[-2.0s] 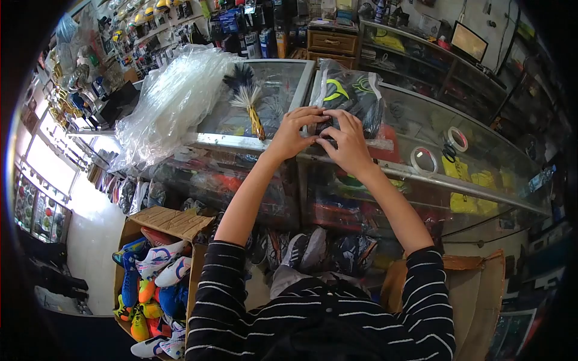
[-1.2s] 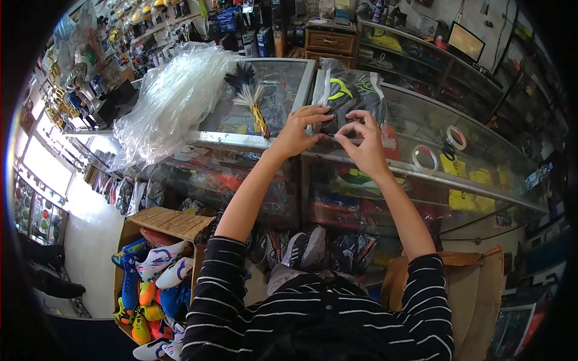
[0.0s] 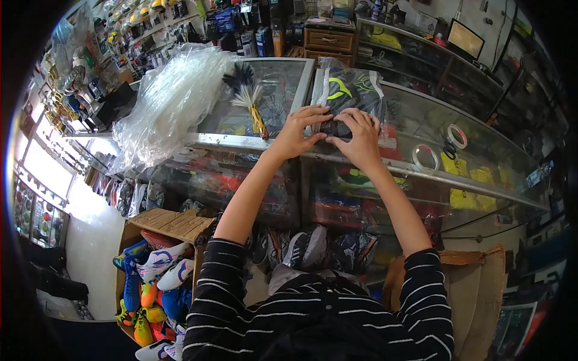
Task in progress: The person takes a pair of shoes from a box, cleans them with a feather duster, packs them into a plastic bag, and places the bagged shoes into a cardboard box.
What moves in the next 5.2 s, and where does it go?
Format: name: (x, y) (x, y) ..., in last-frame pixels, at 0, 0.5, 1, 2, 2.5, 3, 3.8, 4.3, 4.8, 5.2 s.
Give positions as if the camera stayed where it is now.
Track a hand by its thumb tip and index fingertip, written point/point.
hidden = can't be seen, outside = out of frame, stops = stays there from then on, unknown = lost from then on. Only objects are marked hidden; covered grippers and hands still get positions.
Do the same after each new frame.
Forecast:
left hand: (324, 136)/(332, 115) (325, 136)/(332, 115) (328, 133)/(331, 113) (326, 135)/(330, 112) (370, 147)/(371, 136) (376, 135)/(383, 119) (374, 133)/(383, 119) (374, 133)/(380, 116) (371, 130)/(380, 115) (345, 126)/(355, 110)
right hand: (331, 139)/(338, 119) (334, 131)/(339, 120) (336, 129)/(340, 120) (317, 162)/(321, 159) (383, 145)/(386, 134) (380, 138)/(389, 123) (381, 138)/(385, 135) (374, 137)/(383, 109) (376, 133)/(380, 109) (378, 117)/(376, 102)

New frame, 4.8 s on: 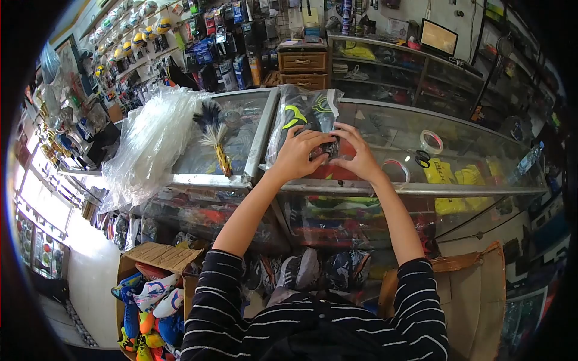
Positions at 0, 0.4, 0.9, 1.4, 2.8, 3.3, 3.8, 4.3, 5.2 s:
black and neon-green shoes in clear plastic bag: (306, 121) (304, 123) (298, 126) (301, 119) (305, 124) (321, 126) (318, 121) (271, 136) (267, 134)
feather duster with yellow handle: (214, 136) (214, 136) (210, 137) (305, 136) (389, 113) (364, 106) (376, 88) (333, 94) (284, 138)
left hand: (325, 156)/(332, 139) (294, 157)/(301, 140) (208, 182)/(208, 173) (282, 149)/(270, 144) (336, 151)/(345, 139) (317, 155)/(311, 127) (310, 150)/(300, 126) (245, 134)/(240, 134) (245, 147)/(233, 141)
right hand: (331, 158)/(332, 132) (329, 141)/(325, 127) (213, 155)/(220, 143) (350, 157)/(344, 144) (403, 150)/(407, 144) (391, 145)/(394, 133) (399, 131)/(401, 121) (362, 140)/(365, 128) (327, 157)/(324, 142)

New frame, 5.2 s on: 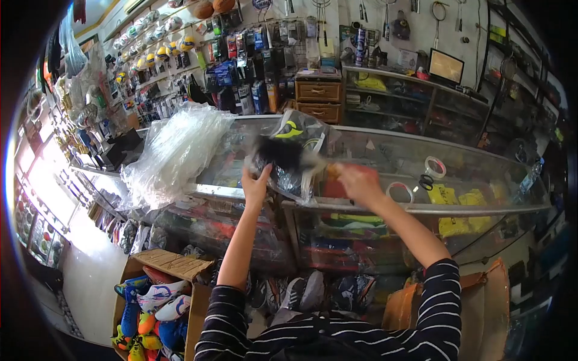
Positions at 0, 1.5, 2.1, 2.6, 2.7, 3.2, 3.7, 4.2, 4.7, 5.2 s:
black and neon-green shoes in clear plastic bag: (292, 153) (301, 156) (308, 165) (312, 183) (319, 190) (408, 265) (457, 330) outside outside outside
feather duster with yellow handle: (304, 160) (355, 143) (356, 151) (356, 151) (356, 151) (356, 151) (356, 151) hidden hidden hidden
left hand: (270, 164)/(258, 159) (317, 204)/(330, 184) (281, 156)/(282, 156) (277, 190)/(280, 175) (278, 194)/(285, 178) (371, 259)/(376, 239) (444, 326)/(447, 307) (441, 357)/(443, 349) outside/(440, 354) outside/(439, 354)
right hand: (341, 178)/(339, 165) (369, 167)/(372, 150) (321, 178)/(335, 193) (329, 206)/(348, 203) (335, 222)/(354, 207) (400, 307)/(424, 293) (442, 358)/(452, 352) outside outside outside

